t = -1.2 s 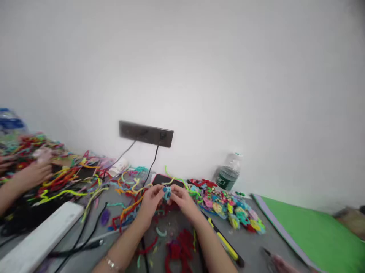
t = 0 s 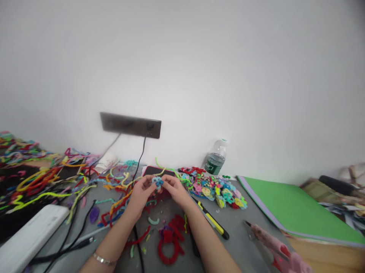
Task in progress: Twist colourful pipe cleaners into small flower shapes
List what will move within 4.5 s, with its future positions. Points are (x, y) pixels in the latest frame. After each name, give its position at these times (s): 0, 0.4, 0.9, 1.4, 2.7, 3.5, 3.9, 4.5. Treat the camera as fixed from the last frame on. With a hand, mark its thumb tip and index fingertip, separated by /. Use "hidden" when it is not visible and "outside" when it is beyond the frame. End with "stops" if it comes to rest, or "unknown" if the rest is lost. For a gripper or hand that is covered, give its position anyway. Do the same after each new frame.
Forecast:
right hand: (159, 181)/(159, 186) (155, 190)/(160, 185) (157, 183)/(161, 182) (157, 185)/(161, 185) (160, 181)/(160, 182) (161, 178)/(159, 176) stops

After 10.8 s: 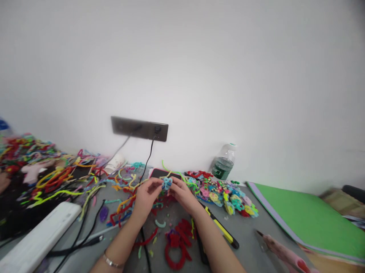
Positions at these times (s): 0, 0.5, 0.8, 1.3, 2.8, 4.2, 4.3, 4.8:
light blue pipe cleaner flower: (167, 184) (166, 184) (167, 184) (166, 184) (191, 193) (175, 193) stops
left hand: (162, 186)/(163, 183) (164, 185)/(164, 182) (166, 187)/(164, 183) (166, 184)/(165, 186) (164, 191)/(167, 188) (168, 192)/(172, 190) (168, 192)/(170, 191) (168, 193)/(171, 188)
right hand: (166, 183)/(166, 185) (167, 183)/(166, 186) (167, 182)/(167, 186) (166, 183)/(167, 186) (192, 194)/(193, 193) (175, 192)/(178, 195) stops

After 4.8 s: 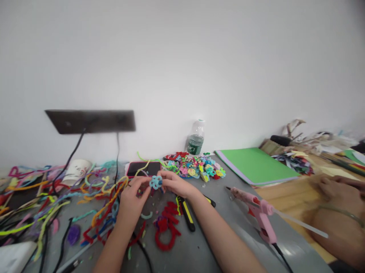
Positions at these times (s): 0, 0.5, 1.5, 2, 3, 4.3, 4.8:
light blue pipe cleaner flower: (156, 182) (156, 182) (155, 180) (158, 193) (158, 202) stops
tangle of red, orange and yellow pipe cleaners: (108, 203) (108, 203) (108, 203) (108, 203) (108, 203) (108, 203) (119, 200)
left hand: (148, 186)/(151, 180) (149, 185)/(151, 181) (150, 184)/(149, 182) (151, 191)/(156, 193) (145, 190)/(149, 186) (106, 193)/(106, 197) (114, 205)/(111, 208)
right hand: (157, 184)/(160, 183) (158, 184)/(161, 183) (157, 179)/(159, 179) (171, 163)/(170, 162) (159, 192)/(153, 187) (161, 174)/(158, 171) (162, 173)/(159, 170)

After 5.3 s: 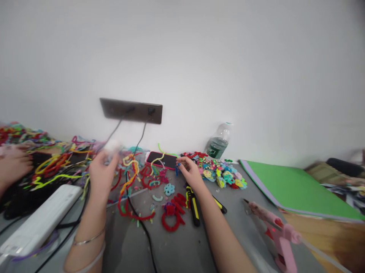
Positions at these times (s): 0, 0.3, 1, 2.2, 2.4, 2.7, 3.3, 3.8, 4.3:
purple pipe cleaner: hidden hidden hidden hidden hidden hidden hidden (108, 138) (159, 172)
pale blue pipe cleaner: (108, 159) (115, 159) (132, 161) (169, 178) (179, 166) stops
tangle of red, orange and yellow pipe cleaners: (130, 179) (132, 179) (136, 178) (131, 170) (131, 170) (131, 170) (131, 156) (159, 167) (159, 167)
right hand: (179, 164)/(177, 161) (180, 164)/(178, 159) (179, 163)/(178, 159) (169, 177)/(166, 172) (183, 159)/(182, 154) (192, 156)/(189, 154) (188, 158)/(186, 155) (183, 158)/(179, 158) (171, 172)/(166, 162)

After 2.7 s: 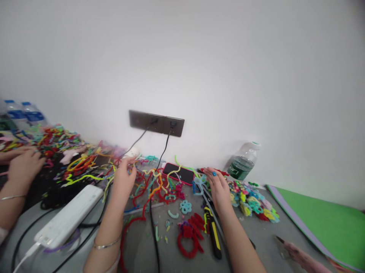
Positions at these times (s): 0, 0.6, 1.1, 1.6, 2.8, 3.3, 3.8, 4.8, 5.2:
purple pipe cleaner: hidden hidden (135, 146) (177, 185) (181, 179) (214, 160) (203, 166) (194, 177) (179, 171)
tangle of red, orange and yellow pipe cleaners: (154, 183) (156, 167) (188, 185) stops
left hand: (134, 168)/(136, 159) (137, 162)/(139, 158) (140, 161)/(142, 159) (166, 181)/(170, 181) (158, 173)/(159, 171) (146, 169)/(144, 159) (152, 164)/(147, 153) (180, 183)/(178, 190) (161, 167)/(157, 174)
right hand: (212, 173)/(208, 170) (208, 174)/(206, 171) (204, 175)/(199, 174) (192, 188)/(185, 176) (210, 188)/(205, 190) (236, 177)/(234, 177) (222, 173)/(223, 176) (218, 172)/(218, 177) (203, 176)/(201, 181)

